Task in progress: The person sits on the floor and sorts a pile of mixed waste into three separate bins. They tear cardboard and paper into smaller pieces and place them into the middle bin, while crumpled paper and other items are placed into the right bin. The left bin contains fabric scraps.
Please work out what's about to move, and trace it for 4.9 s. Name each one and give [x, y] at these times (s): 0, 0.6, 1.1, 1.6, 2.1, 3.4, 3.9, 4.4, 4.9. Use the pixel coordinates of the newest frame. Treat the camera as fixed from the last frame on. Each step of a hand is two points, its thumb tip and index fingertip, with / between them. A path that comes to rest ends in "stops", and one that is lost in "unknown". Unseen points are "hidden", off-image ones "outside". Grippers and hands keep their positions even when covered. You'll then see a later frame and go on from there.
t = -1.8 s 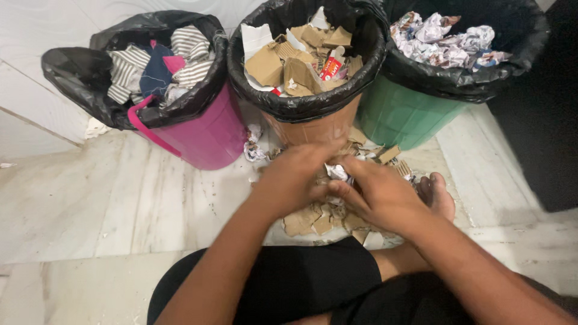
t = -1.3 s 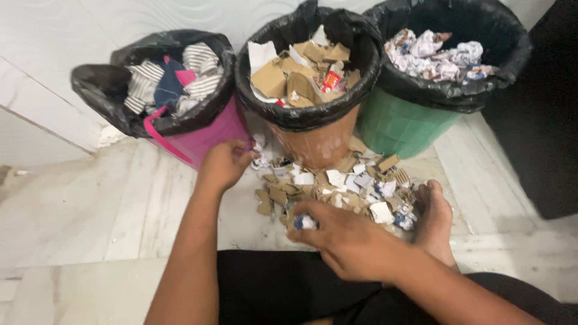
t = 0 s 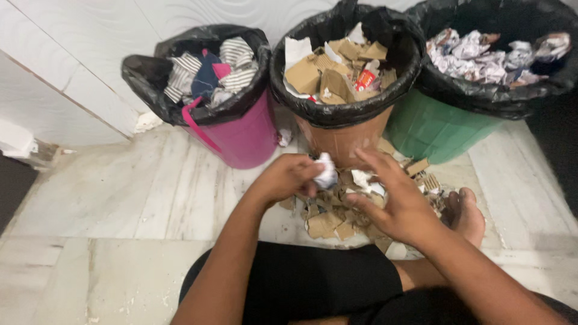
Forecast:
crumpled white paper ball with blue print: [324, 172] [395, 168] [384, 179] [387, 176] [402, 199] hidden [398, 193] [398, 199] [401, 189]
left hand: [321, 167]/[320, 177] [366, 184]/[380, 178] [380, 192]/[377, 162] [388, 199]/[385, 156] [414, 216]/[381, 149] [409, 193]/[400, 167] [417, 208]/[397, 179] [416, 218]/[406, 199] [377, 169]/[360, 151]
right hand: [355, 198]/[361, 148] [385, 163]/[374, 156] [395, 157]/[382, 174] [392, 163]/[378, 154] [390, 187]/[392, 157] [417, 157]/[397, 173] [404, 158]/[375, 159] [386, 183]/[369, 144] [410, 163]/[399, 166]

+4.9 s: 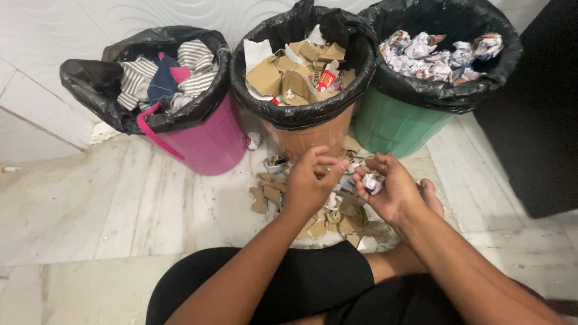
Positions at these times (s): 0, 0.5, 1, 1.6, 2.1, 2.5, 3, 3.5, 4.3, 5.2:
crumpled white paper ball with blue print: [372, 182] [333, 199] [439, 39] stops
crumpled white paper ball: [253, 140] [253, 140] [253, 140] [251, 146] [249, 149] [315, 184] [321, 195] [320, 191] [319, 186] [423, 19]
left hand: [346, 165]/[329, 148] [267, 131]/[270, 129] [248, 138]/[246, 137] [250, 141]/[246, 130] [250, 153]/[243, 149] [315, 182]/[315, 181] [326, 198]/[326, 179] [316, 175]/[314, 185] [293, 171]/[326, 163] [335, 209]/[324, 210]
right hand: [377, 158]/[368, 161] [348, 202]/[334, 192] [420, 110]/[410, 104] [348, 167]/[342, 156] [335, 188]/[337, 174] [326, 210]/[326, 168] [327, 210]/[330, 194] [318, 207]/[323, 196] [322, 210]/[322, 179] [420, 132]/[441, 110]

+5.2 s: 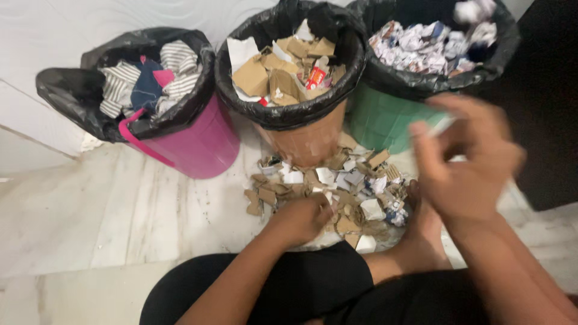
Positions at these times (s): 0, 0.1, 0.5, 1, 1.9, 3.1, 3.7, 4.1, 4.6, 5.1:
white-faced cardboard piece: [372, 209] [372, 209] [365, 198] [346, 185] [329, 167] [301, 45] stops
handful of brown and white cardboard scraps: hidden hidden hidden hidden hidden [312, 203] [309, 195] [315, 193] [297, 203] [303, 191]
left hand: [333, 210]/[322, 211] [350, 240]/[332, 232] [375, 261]/[353, 246] [337, 194]/[345, 172] [316, 172]/[312, 145] [293, 217]/[276, 172] [280, 189]/[281, 185] [285, 204]/[277, 179] [287, 194]/[287, 194] [307, 194]/[301, 186]
right hand: [415, 127]/[436, 102] [371, 161]/[378, 146] [374, 215]/[374, 201] [347, 202]/[345, 187] [328, 182]/[328, 145] [342, 207]/[340, 188] [334, 208]/[329, 192] [345, 199]/[345, 171] [298, 227]/[291, 187] [303, 206]/[298, 165]

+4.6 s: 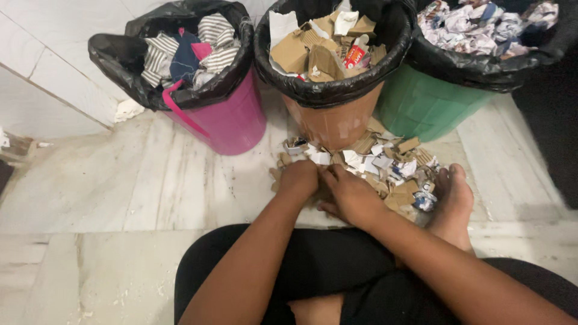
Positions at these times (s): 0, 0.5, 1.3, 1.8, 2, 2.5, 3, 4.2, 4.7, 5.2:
handful of brown and white cardboard scraps: [322, 185] [331, 173] [399, 119] [341, 54] [341, 54] [341, 54] [341, 54] [341, 54] hidden hidden
handful of brown cardboard scraps: hidden hidden hidden [316, 173] [318, 179] [320, 179] [320, 172] [329, 159] [345, 18] [345, 18]
square white cardboard scrap: [321, 158] [321, 158] [321, 158] [321, 158] [321, 158] [321, 158] [321, 158] [321, 158] [321, 158] [303, 158]
left hand: [311, 176]/[310, 175] [335, 176]/[329, 167] [352, 147]/[334, 130] [298, 153]/[287, 147] [305, 173]/[302, 168] [301, 190]/[299, 178] [296, 195]/[293, 180] [323, 164]/[327, 160] [283, 138]/[274, 141] [290, 165]/[284, 158]
right hand: [322, 208]/[319, 167] [331, 187]/[330, 145] [385, 112]/[404, 101] [364, 147]/[366, 136] [344, 182]/[342, 171] [333, 187]/[335, 175] [344, 172]/[343, 163] [339, 176]/[337, 163] [373, 31]/outside [303, 178]/[307, 156]

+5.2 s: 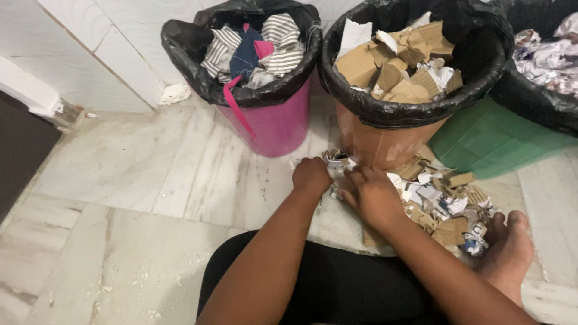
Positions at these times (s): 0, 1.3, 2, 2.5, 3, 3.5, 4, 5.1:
square white cardboard scrap: [343, 173] [461, 110] [429, 62] [429, 62] [429, 62] [429, 62] hidden hidden
corrugated brown cardboard scraps: hidden [356, 185] [346, 186] [347, 187] [359, 193] [427, 98] stops
small bunch of torn cardboard scraps: hidden hidden [340, 156] [344, 163] [339, 163] [356, 140] [393, 63] [393, 63]
left hand: [326, 177]/[320, 169] [357, 132]/[363, 137] [315, 190]/[311, 182] [338, 173]/[344, 165] [334, 168]/[337, 161] [348, 142]/[353, 141] [386, 66]/[371, 29] [365, 115]/[356, 80]
right hand: [342, 194]/[349, 173] [459, 105]/[453, 83] [348, 185]/[340, 172] [348, 193]/[342, 181] [371, 196]/[358, 181] [488, 106]/[499, 86] [342, 197]/[343, 178] [388, 213]/[402, 206]

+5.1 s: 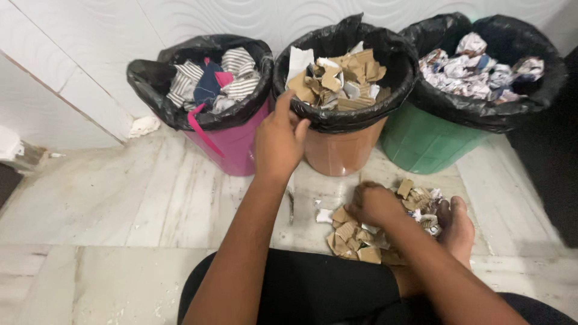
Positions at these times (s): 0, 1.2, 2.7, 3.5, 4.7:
ribbed brown cardboard piece: [341, 215] [345, 202] [359, 179] [302, 57] [302, 57]
small brown cardboard scraps: hidden [378, 175] hidden [358, 182] [326, 56]
left hand: [307, 121]/[294, 92] [327, 201]/[328, 198] [372, 179]/[374, 177] [344, 164]/[344, 157] [322, 209]/[323, 196]
right hand: [349, 209]/[361, 201] [362, 198]/[358, 184] [383, 179]/[383, 161] [366, 188]/[364, 178] [390, 188]/[385, 178]

